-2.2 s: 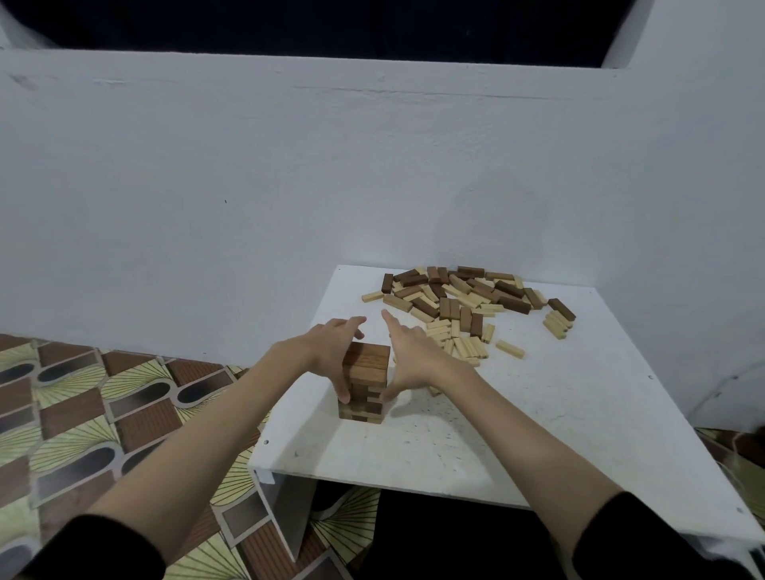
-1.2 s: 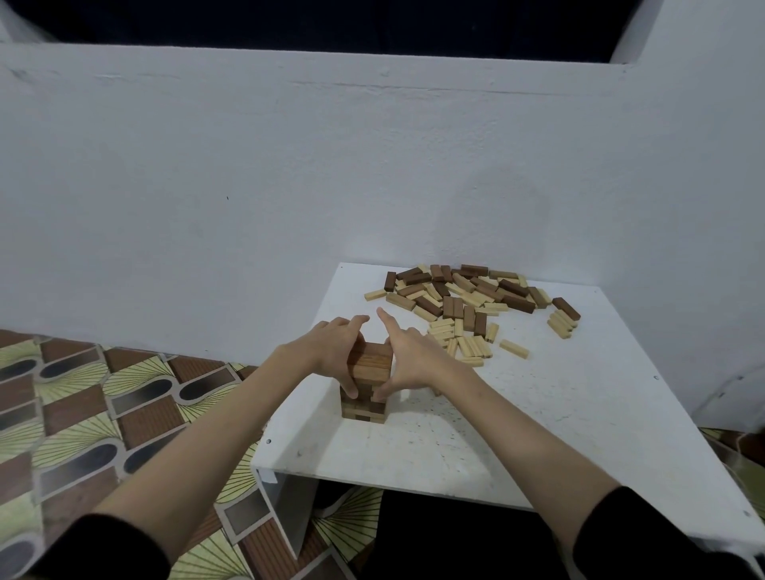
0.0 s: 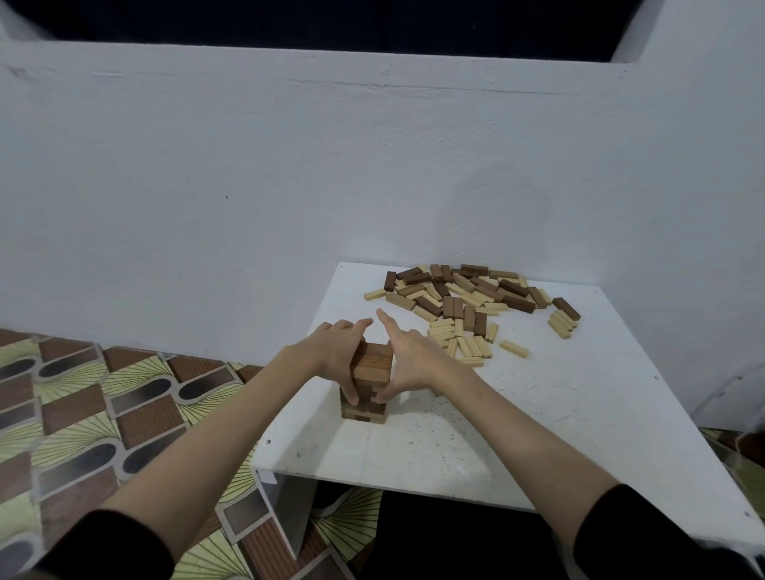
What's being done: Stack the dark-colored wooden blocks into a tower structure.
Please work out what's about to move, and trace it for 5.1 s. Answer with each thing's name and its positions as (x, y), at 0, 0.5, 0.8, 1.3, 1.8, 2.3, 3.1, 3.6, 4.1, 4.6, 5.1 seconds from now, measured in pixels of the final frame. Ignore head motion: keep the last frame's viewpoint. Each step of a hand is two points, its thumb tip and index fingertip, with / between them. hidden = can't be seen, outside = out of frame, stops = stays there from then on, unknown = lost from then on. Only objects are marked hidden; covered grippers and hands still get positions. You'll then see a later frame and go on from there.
left hand: (360, 403)/(370, 317) (358, 399)/(363, 310) (346, 284)/(325, 316) (353, 292)/(331, 335) (354, 288)/(331, 326) (355, 285)/(333, 320) (351, 296)/(331, 335) (353, 301)/(330, 340) (427, 311)/(430, 311) (461, 331)/(465, 328) (462, 301)/(443, 296)
right hand: (372, 400)/(377, 306) (373, 402)/(383, 301) (384, 315)/(407, 308) (392, 297)/(388, 337) (392, 295)/(400, 329) (385, 294)/(399, 322) (391, 299)/(401, 331) (390, 307)/(390, 337) (461, 348)/(453, 345) (494, 341)/(483, 337) (470, 311)/(469, 310)

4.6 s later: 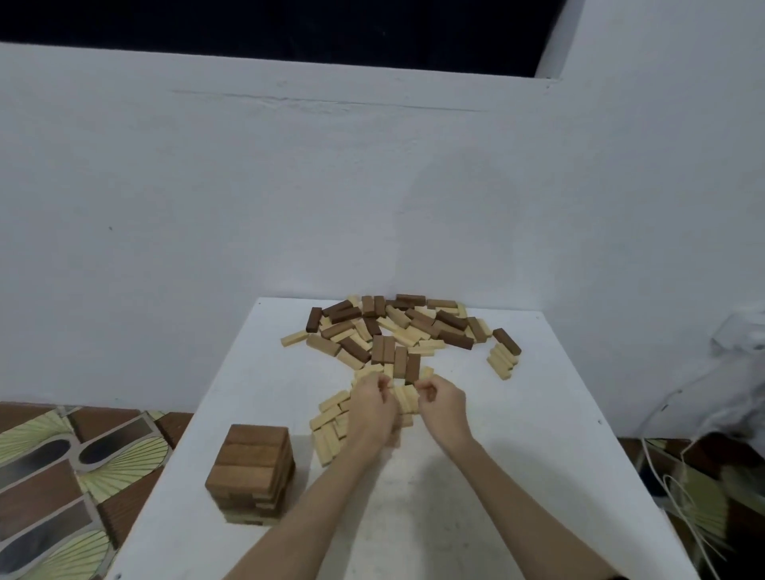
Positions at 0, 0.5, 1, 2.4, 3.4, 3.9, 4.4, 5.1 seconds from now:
brown wooden block: (378, 349) hidden hidden hidden (398, 461) (399, 469) stops
brown wooden block: (388, 349) (390, 343) (397, 336) (410, 449) (412, 469) stops
brown wooden block: (400, 361) (402, 355) (408, 358) (440, 453) (430, 467) stops
dark brown wooden block: (412, 367) (418, 369) (422, 370) (432, 371) stops
left hand: (385, 385)/(391, 380) (394, 341)/(373, 335) (406, 338)/(377, 325) (422, 454)/(413, 466) (407, 460)/(387, 442) (394, 458)/(389, 441) (398, 461)/(387, 443) (396, 465)/(385, 445)
right hand: (424, 394)/(412, 389) (402, 353)/(402, 350) (432, 358)/(418, 342) (447, 457)/(442, 458) (431, 457)/(438, 450) stops

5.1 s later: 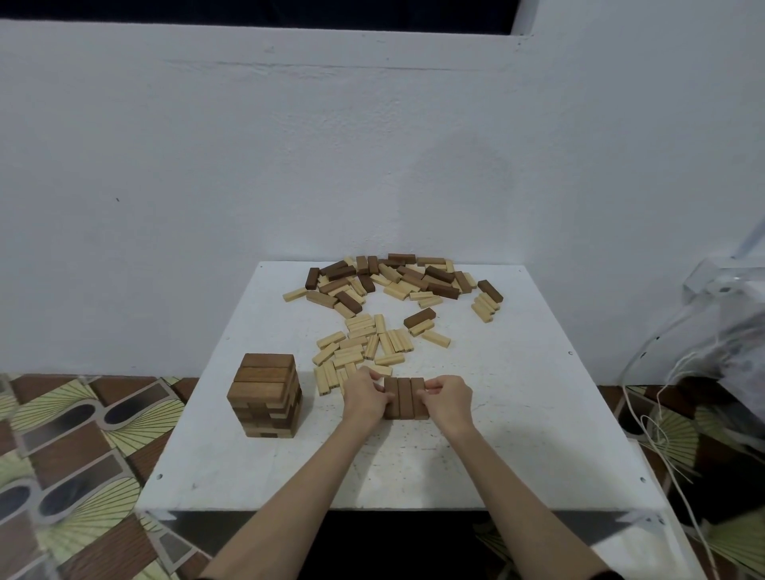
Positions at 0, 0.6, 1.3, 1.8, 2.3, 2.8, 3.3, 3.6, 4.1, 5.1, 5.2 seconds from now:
brown wooden block: (391, 397) (392, 395) (394, 393) (396, 393) (372, 354) (265, 354) (244, 363) stops
brown wooden block: (405, 398) (406, 397) (406, 396) (407, 396) (383, 357) (277, 358) (255, 368) stops
brown wooden block: (420, 398) (419, 396) (419, 394) (419, 392) (398, 354) (292, 356) (270, 366) stops
left hand: (388, 393)/(378, 378) (404, 419)/(397, 348) (407, 423)/(396, 354) (411, 424)/(396, 352) (386, 384)/(375, 310) (280, 389)/(275, 306) (252, 398)/(254, 318) (251, 400)/(255, 323) (243, 414)/(251, 317) (261, 406)/(265, 321) (261, 406)/(265, 321)
right hand: (421, 390)/(427, 383) (414, 419)/(413, 339) (407, 427)/(405, 336) (403, 426)/(404, 337) (378, 384)/(392, 292) (269, 390)/(285, 287) (247, 400)/(266, 298) (246, 402)/(264, 302) (255, 416)/(275, 308) (261, 408)/(280, 309) (259, 411)/(278, 309)

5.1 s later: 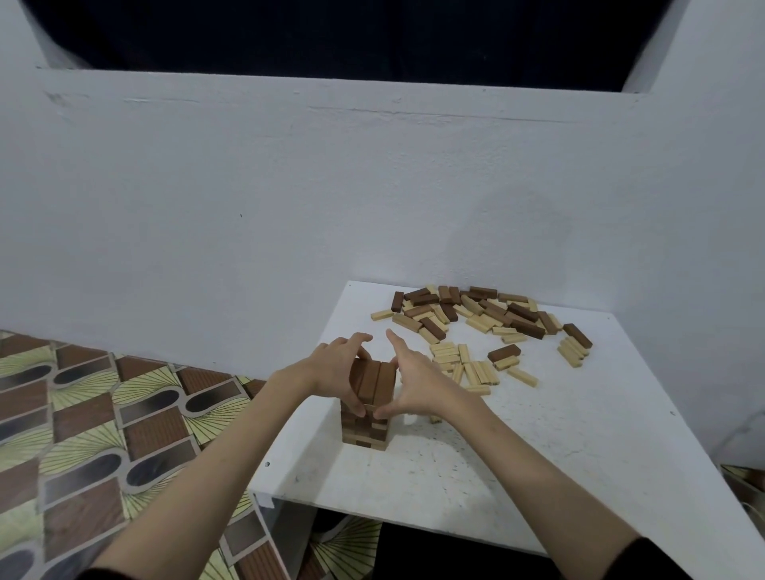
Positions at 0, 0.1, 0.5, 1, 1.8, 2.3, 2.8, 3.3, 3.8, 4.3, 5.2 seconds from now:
left hand: (367, 415)/(372, 337) (367, 415)/(371, 336) (364, 328)/(336, 330) (365, 321)/(341, 351) (364, 314)/(341, 346) (361, 313)/(338, 351) (358, 321)/(338, 361) (350, 329)/(328, 366) (345, 330)/(331, 366) (310, 351)/(336, 362) (330, 371)/(376, 377)
right hand: (369, 416)/(389, 327) (368, 418)/(387, 327) (381, 354)/(412, 331) (404, 324)/(406, 364) (408, 308)/(399, 341) (399, 314)/(408, 345) (407, 320)/(406, 359) (410, 329)/(403, 371) (410, 334)/(387, 378) (441, 354)/(429, 372) (399, 380)/(365, 375)

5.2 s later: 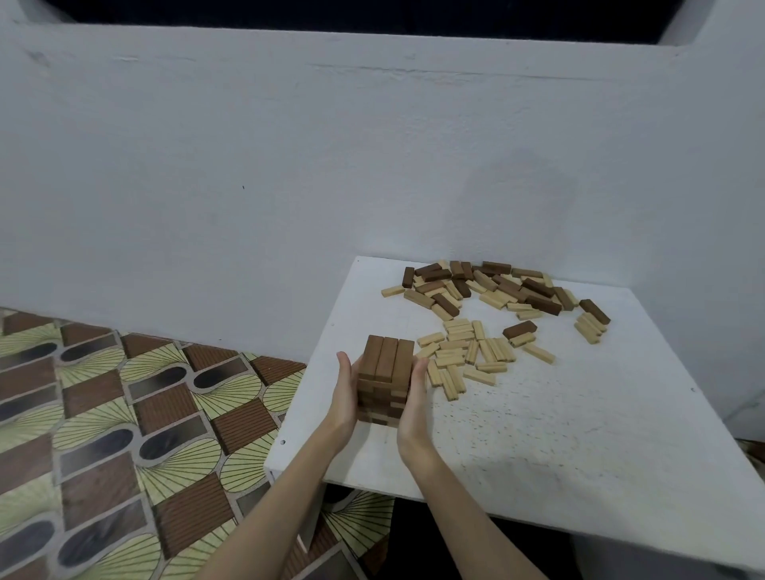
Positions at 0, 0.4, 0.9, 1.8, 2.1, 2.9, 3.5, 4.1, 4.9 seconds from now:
left hand: (345, 349)/(393, 354) (338, 335)/(367, 332) (344, 329)/(370, 325) (391, 394)/(391, 311) (390, 395)/(392, 313) (498, 341)/(490, 322) (537, 324)/(530, 319) (493, 283)/(481, 275) (507, 284)/(492, 283)
right hand: (419, 358)/(383, 353) (421, 337)/(404, 328) (419, 332)/(417, 327) (385, 397)/(403, 302) (383, 393)/(403, 300) (516, 369)/(516, 341) (583, 340)/(575, 330) (541, 289)/(545, 271) (508, 280)/(502, 285)

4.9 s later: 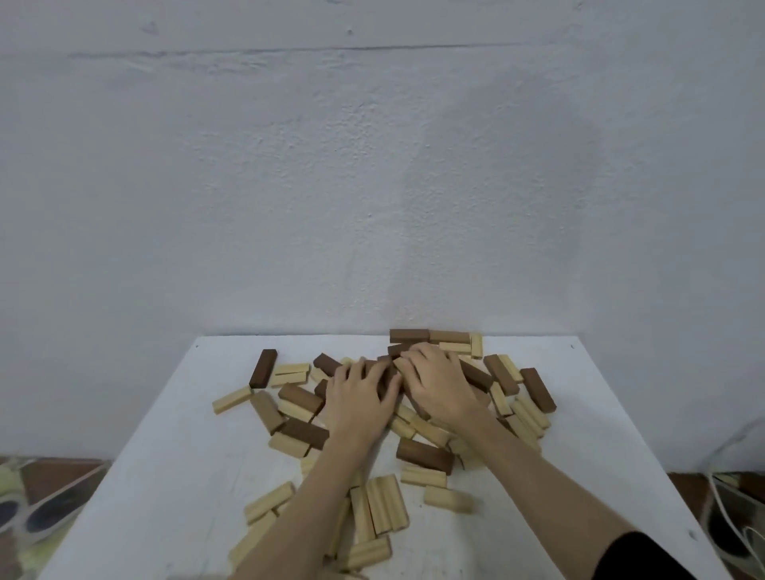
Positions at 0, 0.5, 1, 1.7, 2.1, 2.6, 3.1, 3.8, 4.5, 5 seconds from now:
dark brown wooden block: (424, 454) (424, 454) (424, 454) (424, 454) (424, 454) (433, 502) hidden hidden hidden hidden
dark brown wooden block: hidden (346, 401) (377, 439) (377, 439) (377, 439) (379, 426) (340, 429) (341, 511) outside outside
dark brown wooden block: hidden (406, 466) (406, 466) (406, 466) (406, 466) (406, 466) (405, 470) (408, 481) (439, 511) outside
pile of light and dark wooden blocks: (388, 404) (389, 413) (410, 445) (409, 451) (407, 455) (407, 442) stops
left hand: (397, 373)/(386, 361) (325, 360)/(312, 353) (351, 397)/(343, 375) (375, 514)/(355, 467) outside (398, 435)/(383, 423) (356, 449)/(338, 424) (358, 546)/(348, 514) outside outside
right hand: (403, 360)/(401, 362) (407, 354)/(406, 335) (459, 388)/(463, 361) (498, 465)/(503, 431) (482, 544)/(469, 536) (435, 496)/(424, 442) (413, 475)/(415, 451) (411, 499)/(432, 491) (440, 554)/(466, 558) outside

